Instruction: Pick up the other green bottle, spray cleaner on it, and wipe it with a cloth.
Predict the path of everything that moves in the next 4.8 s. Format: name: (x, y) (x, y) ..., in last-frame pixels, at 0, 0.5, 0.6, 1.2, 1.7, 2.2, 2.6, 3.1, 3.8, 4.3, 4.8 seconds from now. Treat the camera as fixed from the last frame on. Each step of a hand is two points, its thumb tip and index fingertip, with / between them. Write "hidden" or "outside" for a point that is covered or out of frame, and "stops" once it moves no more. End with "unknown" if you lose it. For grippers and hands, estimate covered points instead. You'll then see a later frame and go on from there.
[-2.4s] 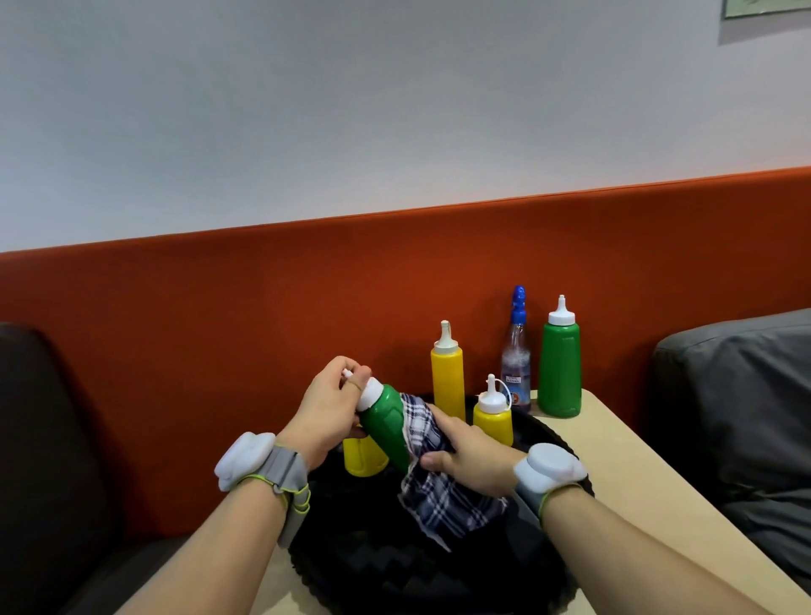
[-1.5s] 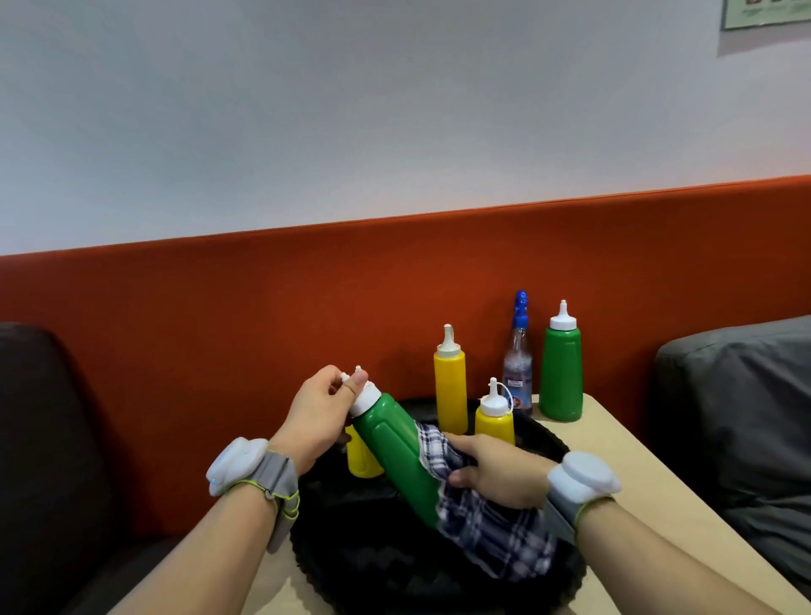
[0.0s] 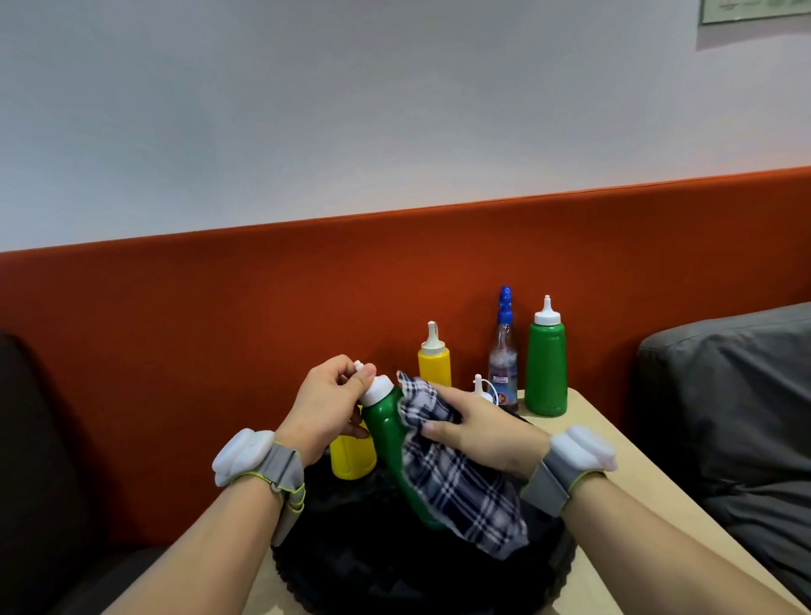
green squeeze bottle with white cap: (395, 446) (409, 450) (412, 455) (420, 444) (423, 426) (447, 357) (452, 367) (458, 374) (560, 355) (555, 381) (535, 375)
blue plaid cloth: (459, 479) (475, 519) (487, 503) (502, 505) (458, 504) (484, 442) (473, 476) (526, 496) (642, 538) (630, 511) (626, 507)
left hand: (372, 364)/(359, 386) (369, 387)/(384, 385) (375, 381)/(387, 383) (387, 367)/(387, 379) (428, 384)/(410, 373) (451, 311)/(422, 298) (453, 314)/(425, 296) (471, 326)/(442, 303) (564, 319)/(538, 303) (570, 352)/(545, 332) (524, 320)/(498, 312)
right hand: (419, 427)/(408, 387) (446, 467)/(436, 440) (447, 443)/(434, 427) (464, 464)/(444, 433) (439, 466)/(437, 422) (479, 367)/(465, 350) (463, 415)/(462, 396) (500, 452)/(490, 426) (598, 506)/(574, 467) (587, 484)/(561, 456) (577, 454)/(556, 441)

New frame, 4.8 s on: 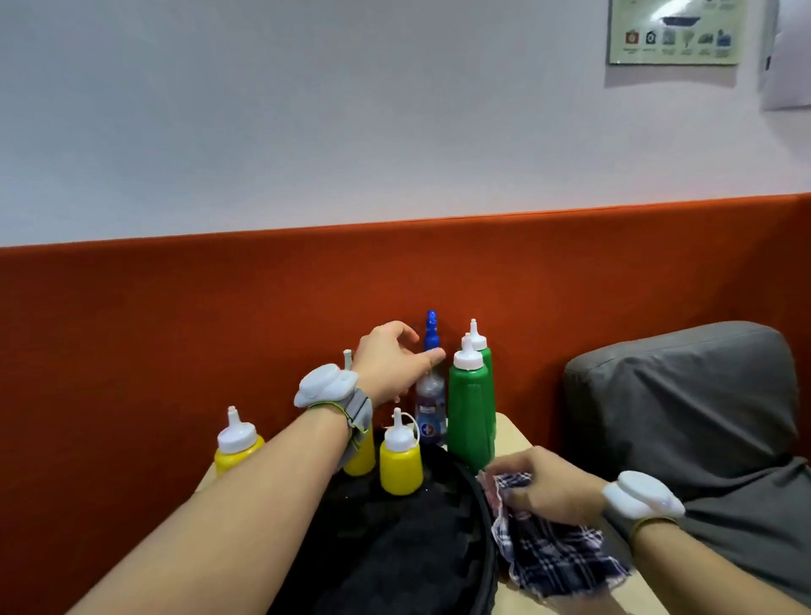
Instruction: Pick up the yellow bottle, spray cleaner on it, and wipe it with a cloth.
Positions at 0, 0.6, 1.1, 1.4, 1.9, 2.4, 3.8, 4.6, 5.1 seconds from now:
blue plaid cloth: (550, 545) (545, 515) stops
clear spray bottle with blue trigger: (431, 393) (431, 393) (418, 392) (412, 392) (402, 336) (457, 581) (401, 348) (421, 388) (422, 400)
tall slim yellow squeeze bottle: (360, 450) (360, 450) (347, 419) (347, 418) (313, 397) (276, 538) (322, 420) (327, 437) (342, 520)
left hand: (443, 350)/(417, 341) (367, 366)/(330, 334) (375, 395)/(342, 380) (379, 394)/(346, 383) (357, 369)/(320, 352) (344, 468)/(300, 435) (362, 399)/(329, 375) (367, 410)/(335, 382) (394, 463)/(350, 418)
right hand: (497, 496)/(477, 481) (408, 328)/(440, 312) (412, 348)/(436, 328) (403, 351)/(412, 327) (390, 284)/(385, 267) (362, 479)/(351, 465) (367, 299)/(380, 286) (406, 331)/(422, 301) (454, 482)/(459, 445)

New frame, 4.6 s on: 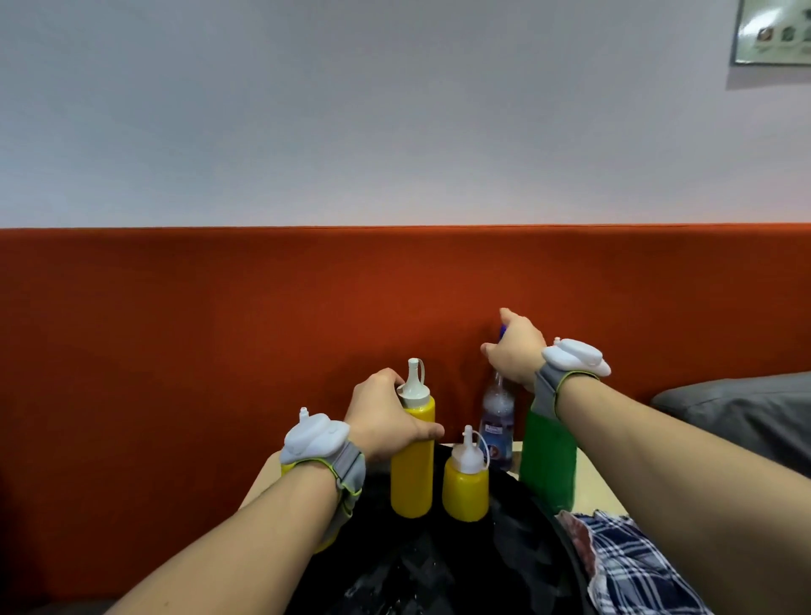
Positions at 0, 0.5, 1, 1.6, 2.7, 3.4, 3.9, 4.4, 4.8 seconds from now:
blue plaid cloth: (623, 567) (623, 567) (611, 580) (587, 503) (485, 530) (497, 526) (484, 549) (489, 545) (490, 537)
clear spray bottle with blue trigger: (498, 408) (512, 422) stops
tall slim yellow squeeze bottle: (412, 455) (452, 556) (481, 577) (444, 598) (436, 595) (438, 579) (440, 584) (438, 571) (438, 563)
left hand: (446, 427)/(409, 391) (493, 497)/(438, 437) (511, 521)/(456, 452) (484, 548)/(427, 463) (473, 547)/(419, 485) (465, 546)/(431, 496) (463, 549)/(424, 500) (446, 551)/(429, 489) (440, 541)/(430, 483)
right hand: (484, 344)/(501, 313) (549, 524)/(548, 480) (573, 561)/(568, 510) (570, 502)/(545, 471) (463, 528)/(439, 449) (466, 506)/(444, 422) (463, 542)/(437, 453) (468, 541)/(434, 450) (479, 521)/(442, 447)

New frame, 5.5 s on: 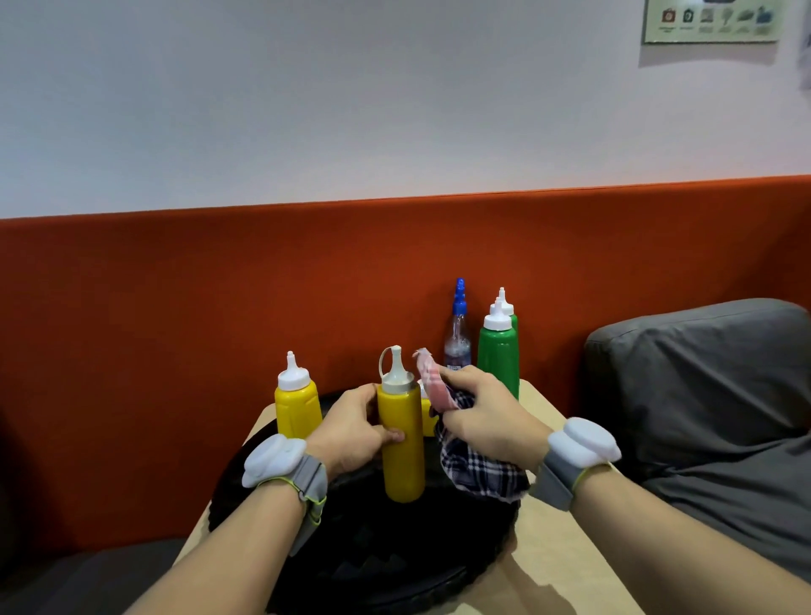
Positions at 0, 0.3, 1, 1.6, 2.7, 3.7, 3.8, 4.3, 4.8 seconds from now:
blue plaid cloth: (466, 450) (464, 442) (456, 450) (468, 463) (455, 454) (456, 460) (461, 472) (468, 444) (459, 448)
left hand: (403, 434)/(401, 398) (408, 435)/(401, 398) (422, 434)/(405, 397) (423, 431)/(403, 401) (426, 427)/(419, 398) (425, 431)/(414, 403) (422, 431)/(412, 402) (425, 434)/(409, 395) (424, 435)/(413, 395)
right hand: (435, 422)/(412, 372) (438, 407)/(420, 353) (428, 407)/(411, 359) (441, 421)/(420, 380) (421, 412)/(404, 366) (425, 415)/(413, 368) (424, 427)/(408, 381) (437, 398)/(421, 357) (422, 406)/(407, 362)

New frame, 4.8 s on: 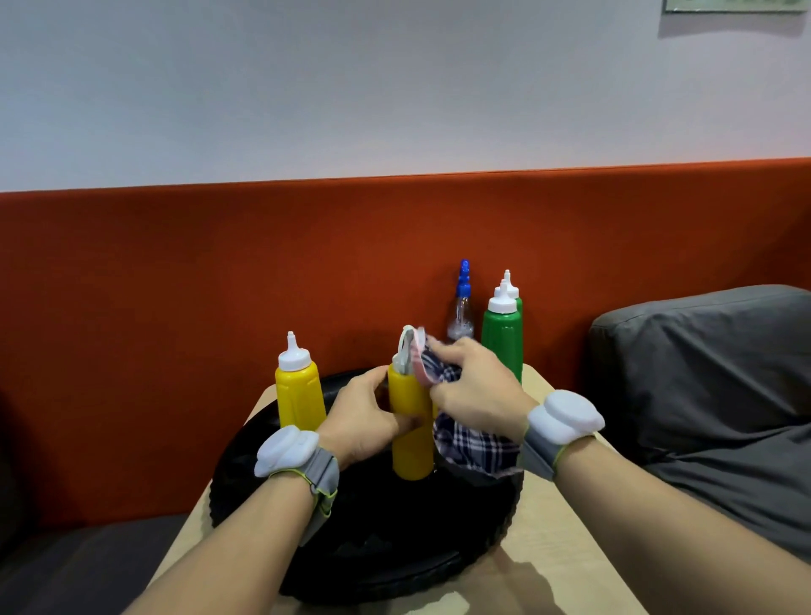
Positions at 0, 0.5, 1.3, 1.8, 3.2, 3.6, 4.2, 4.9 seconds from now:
blue plaid cloth: (463, 431) (468, 425) (470, 440) (472, 442) (471, 449) (482, 452) (469, 433) (469, 456)
left hand: (427, 418)/(416, 377) (425, 419)/(415, 378) (431, 416)/(418, 382) (429, 415)/(415, 381) (420, 421)/(409, 392) stops
right hand: (426, 388)/(411, 343) (424, 388)/(407, 348) (433, 395)/(418, 353) (431, 397)/(417, 360) (437, 414)/(418, 375) (446, 410)/(427, 370) (426, 392)/(400, 353) (431, 409)/(412, 358)

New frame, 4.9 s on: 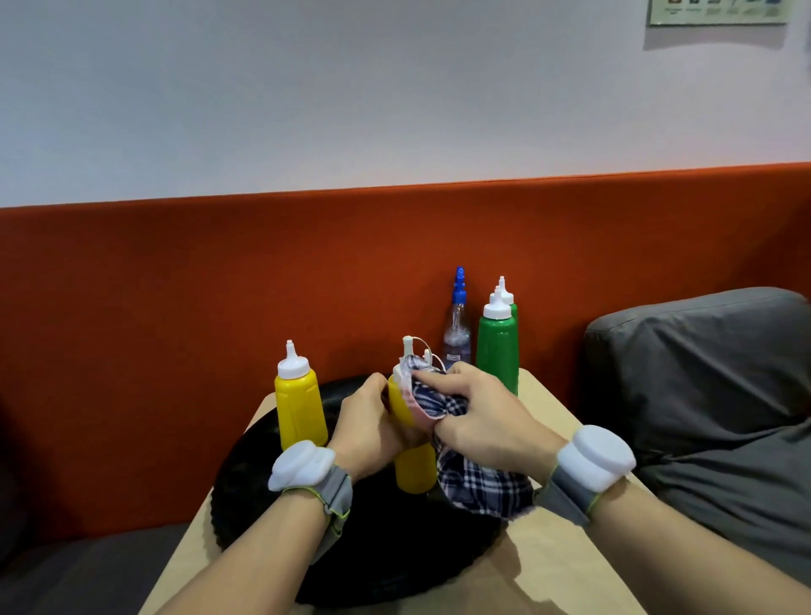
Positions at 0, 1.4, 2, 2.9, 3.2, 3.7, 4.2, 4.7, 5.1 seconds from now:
blue plaid cloth: (464, 459) (379, 418) (389, 424) (390, 439) (404, 475) (382, 435) (383, 434) (420, 483) (403, 463)
tall slim yellow squeeze bottle: (412, 437) (360, 435) (364, 434) (339, 415) (351, 421) (343, 411) (333, 399) (362, 423) (360, 404)
left hand: (435, 427)/(401, 401) (328, 357)/(314, 387) (335, 356)/(328, 381) (319, 361)/(302, 389) (318, 363)/(306, 385) (337, 356)/(324, 367) (335, 342)/(317, 361) (333, 347)/(325, 368) (330, 359)/(336, 356)
right hand: (425, 414)/(407, 364) (363, 412)/(341, 366) (372, 401)/(354, 354) (340, 415)/(348, 379) (349, 462)/(368, 426) (330, 416)/(346, 384) (333, 412)/(352, 376) (370, 463)/(391, 438) (362, 440)/(381, 425)

